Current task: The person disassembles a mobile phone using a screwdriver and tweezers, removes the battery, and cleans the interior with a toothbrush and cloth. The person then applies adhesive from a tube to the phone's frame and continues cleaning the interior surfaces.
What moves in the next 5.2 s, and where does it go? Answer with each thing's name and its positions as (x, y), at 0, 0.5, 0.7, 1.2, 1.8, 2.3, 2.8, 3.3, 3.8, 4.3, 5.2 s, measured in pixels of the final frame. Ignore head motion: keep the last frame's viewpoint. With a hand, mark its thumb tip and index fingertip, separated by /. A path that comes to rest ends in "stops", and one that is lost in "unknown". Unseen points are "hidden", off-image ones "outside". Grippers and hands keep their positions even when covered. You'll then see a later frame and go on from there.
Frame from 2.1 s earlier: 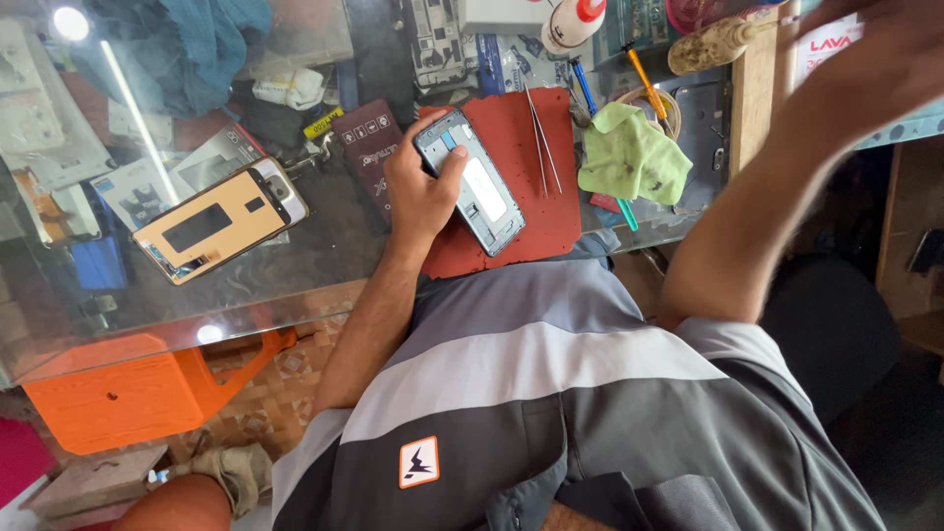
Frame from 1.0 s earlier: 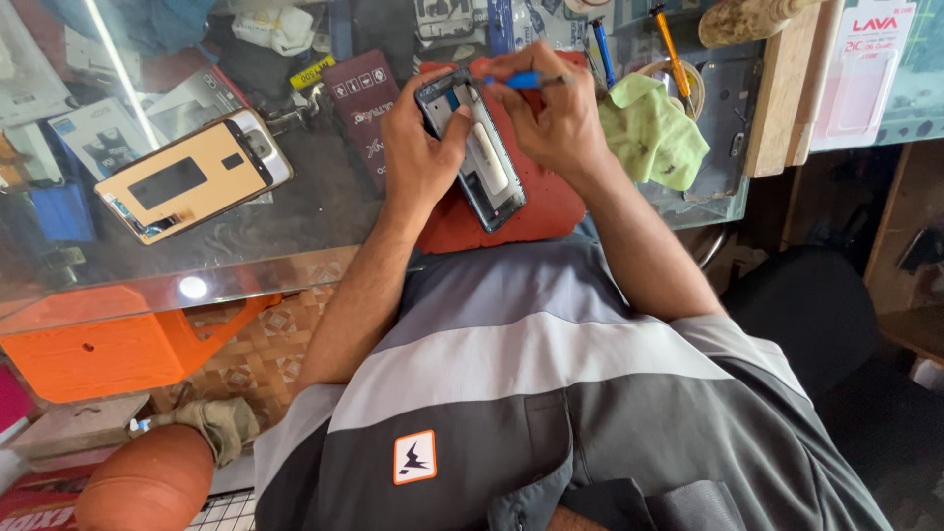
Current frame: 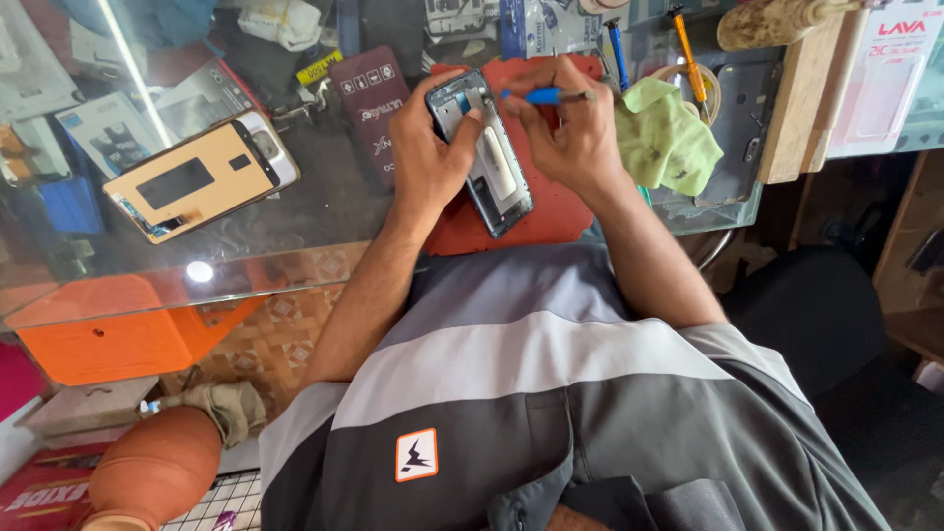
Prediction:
opened phone frame: (481, 152) (482, 151) (479, 150) (477, 148) (478, 147) (454, 142) (459, 175) stops
blue double-ended brush: (544, 96) (567, 158) (550, 129) (555, 159) (580, 200) (561, 159) (570, 154) (573, 176) (576, 201) (569, 177) (575, 180)
left hand: (474, 111)/(464, 77) (474, 111)/(462, 74) (471, 110)/(461, 75) (469, 109)/(459, 71) (469, 106)/(458, 71) (448, 146)/(386, 90) (464, 173)/(427, 140) stops
right hand: (515, 100)/(524, 92) (536, 163)/(552, 156) (519, 125)/(536, 117) (528, 156)/(540, 148) (547, 200)/(562, 190) (536, 148)/(547, 142) (545, 143)/(560, 143) (547, 170)/(563, 164) (544, 191)/(564, 188) (538, 170)/(554, 165) (548, 171)/(564, 169)

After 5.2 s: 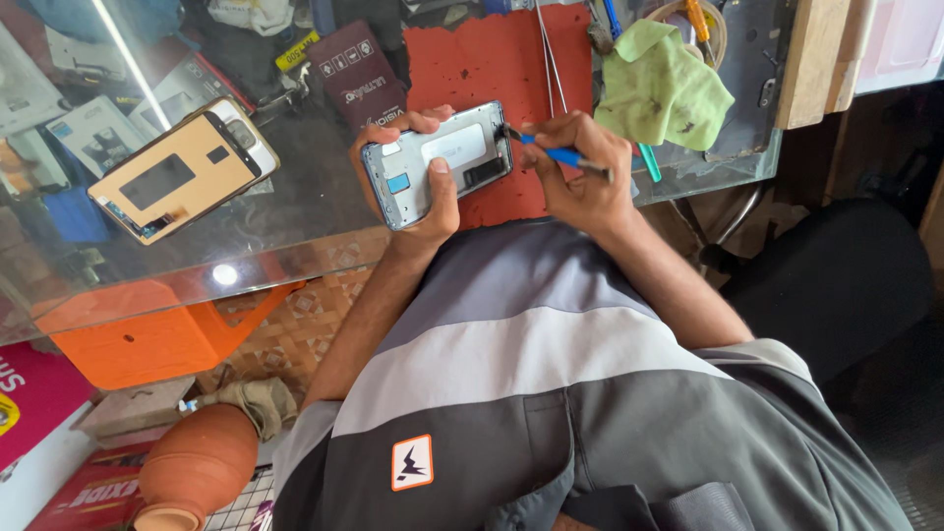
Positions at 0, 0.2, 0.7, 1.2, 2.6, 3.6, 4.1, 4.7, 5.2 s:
opened phone frame: (438, 164) (440, 166) (442, 166) (434, 167) (503, 173) (505, 181) (452, 143) stops
blue double-ended brush: (562, 155) (567, 192) (567, 197) (611, 162) (618, 215) (629, 204) (553, 129) (511, 118) (539, 191)
left hand: (446, 156)/(398, 130) (448, 158)/(402, 132) (449, 162)/(405, 136) (437, 170)/(383, 152) (498, 193)/(484, 147) (507, 196)/(486, 152) (435, 103)/(393, 49) stops
right hand: (532, 147)/(549, 143) (535, 183)/(553, 182) (533, 192)/(549, 190) (591, 150)/(598, 152) (547, 105)/(565, 112) (587, 119)/(595, 102) (519, 109)/(517, 100) (496, 121)/(496, 101) (522, 186)/(521, 173)

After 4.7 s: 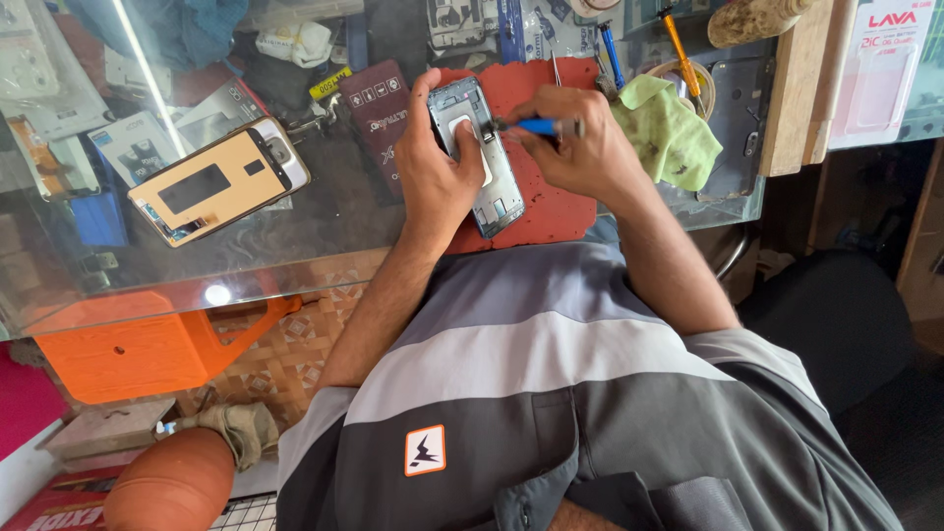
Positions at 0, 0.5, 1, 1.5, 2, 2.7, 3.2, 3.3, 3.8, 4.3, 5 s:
opened phone frame: (476, 156) (475, 157) (472, 156) (449, 127) (470, 166) (472, 171) (471, 170) (470, 171) (456, 181) (485, 210) (488, 188)
blue double-ended brush: (537, 127) (559, 191) (543, 158) (583, 188) (588, 158) (565, 185) (573, 178) (570, 198) (598, 149) stops
left hand: (462, 121)/(436, 70) (459, 123)/(436, 73) (459, 121)/(436, 73) (431, 108)/(384, 72) (454, 156)/(413, 163) (459, 156)/(426, 163) (456, 155)/(425, 159) (456, 156)/(425, 160) (416, 172)/(368, 172) (470, 207)/(425, 216) (465, 184)/(427, 184)
right hand: (515, 139)/(516, 122) (536, 198)/(535, 186) (525, 162)/(521, 146) (578, 196)/(564, 172) (556, 157)/(561, 148) (536, 194)/(539, 185) (540, 185)/(542, 177) (536, 213)/(535, 207) (594, 152)/(595, 141) (549, 160)/(555, 165) (575, 140)/(575, 147)

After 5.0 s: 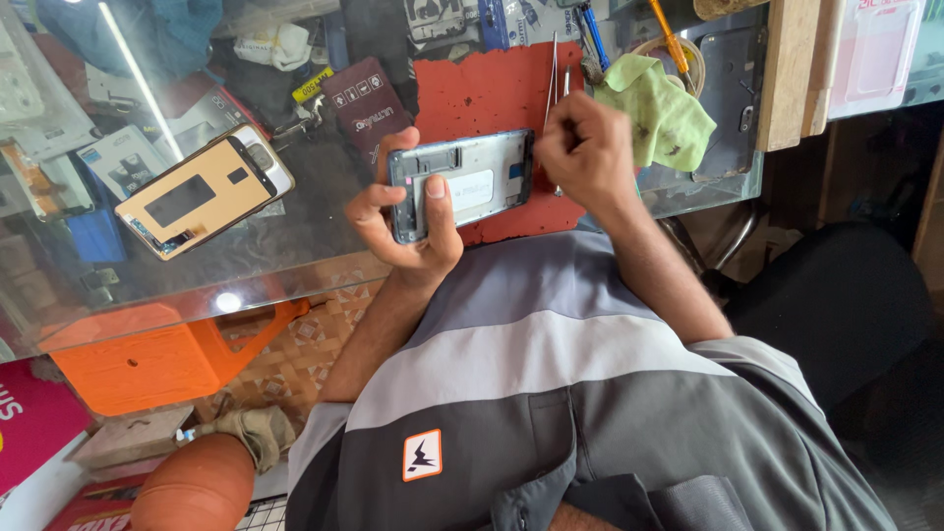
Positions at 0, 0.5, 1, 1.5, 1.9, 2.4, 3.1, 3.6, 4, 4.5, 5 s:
opened phone frame: (462, 184) (427, 155) (449, 163) (484, 201) (499, 216) (489, 212) (454, 205) (489, 221) (482, 215) (448, 202) (436, 210)
left hand: (439, 181)/(398, 185) (407, 152)/(334, 115) (498, 190)/(433, 117) (519, 210)/(501, 160) (515, 215)/(499, 202) (527, 215)/(485, 189) (513, 227)/(432, 175) (520, 223)/(491, 206) (523, 215)/(470, 199) (514, 228)/(431, 167) (504, 245)/(451, 180)
right hand: (556, 127)/(556, 134) (576, 136)/(580, 141) (528, 132)/(529, 125) (541, 130)/(548, 133) (539, 139)/(550, 140) (547, 133)/(558, 135) (540, 133)/(540, 130) (538, 139)/(554, 137) (547, 138)/(560, 135) (585, 142)/(586, 150) (546, 153)/(544, 149)

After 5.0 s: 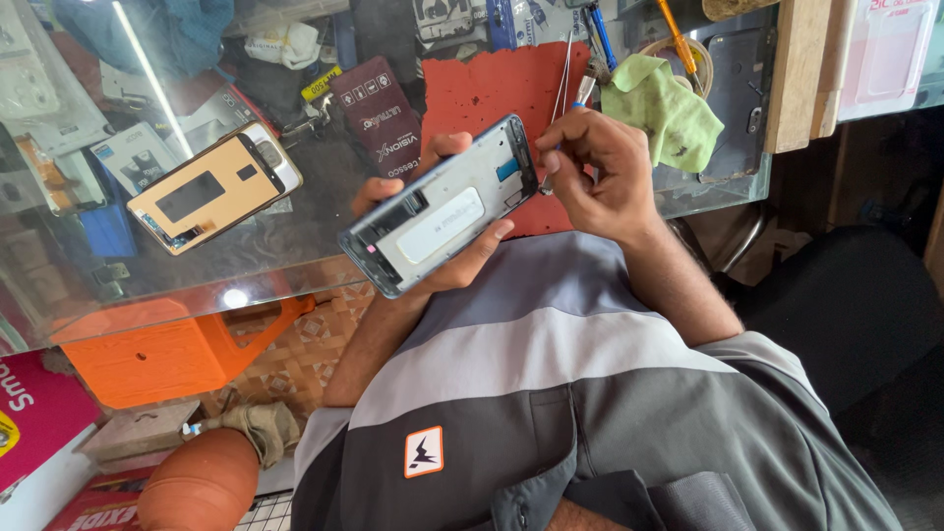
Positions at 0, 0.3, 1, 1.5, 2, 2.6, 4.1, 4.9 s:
opened phone frame: (441, 207) (479, 216) (439, 152) (431, 149) (431, 152) (430, 151) (443, 150) (444, 154)
grimy squeeze bottle with nozzle: (739, 7) (739, 7) outside (605, 150) (587, 174) (590, 172) (595, 127) outside
left hand: (508, 242)/(456, 176) (529, 230)/(463, 206) (496, 174)/(424, 112) (491, 168)/(404, 111) (491, 170)/(410, 116) (491, 168)/(406, 112) (499, 172)/(422, 105) (501, 178)/(431, 117)
right hand: (551, 151)/(549, 146) (544, 147)/(557, 143) (728, 8)/outside (593, 170)/(606, 120) (575, 193)/(577, 146) (576, 191)/(582, 143) (585, 139)/(599, 91) (746, 24)/(755, 28)

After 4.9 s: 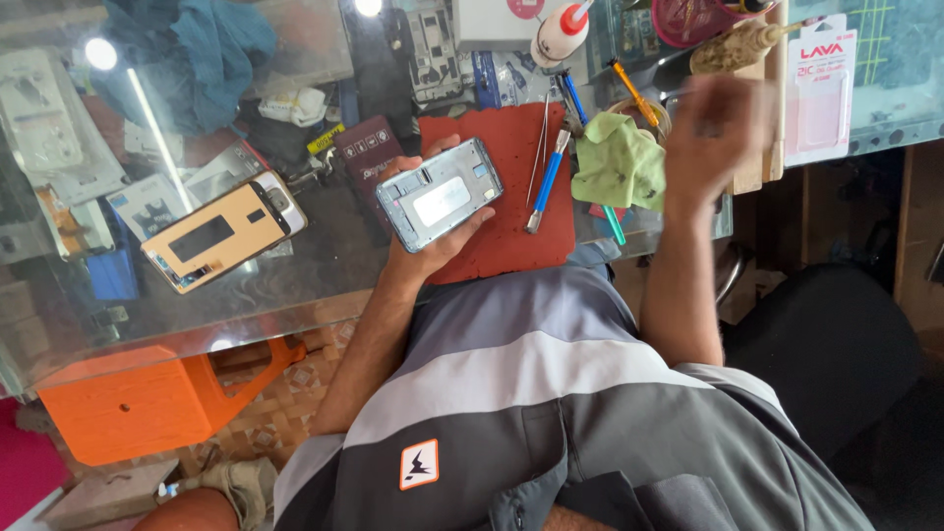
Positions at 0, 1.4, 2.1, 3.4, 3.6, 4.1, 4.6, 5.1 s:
opened phone frame: (440, 193) (448, 199) (446, 192) (441, 190) (441, 189) (429, 176) (427, 151) (428, 146)
metal tweezers: (540, 153) (561, 199) (547, 201) (530, 149) (540, 144) (533, 162) (551, 197) (538, 199)
left hand: (491, 214)/(428, 161) (495, 208)/(440, 177) (495, 206)/(438, 165) (492, 207)/(437, 162) (492, 206)/(436, 160) (461, 182)/(422, 140) (435, 147)/(404, 123) (437, 138)/(406, 115)
right hand: (695, 86)/(702, 89) (538, 201)/(539, 198) (520, 189)/(529, 194) (506, 143)/(502, 143) (505, 142)/(500, 137) (510, 159)/(519, 136) (526, 189)/(534, 188) (517, 195)/(527, 194)

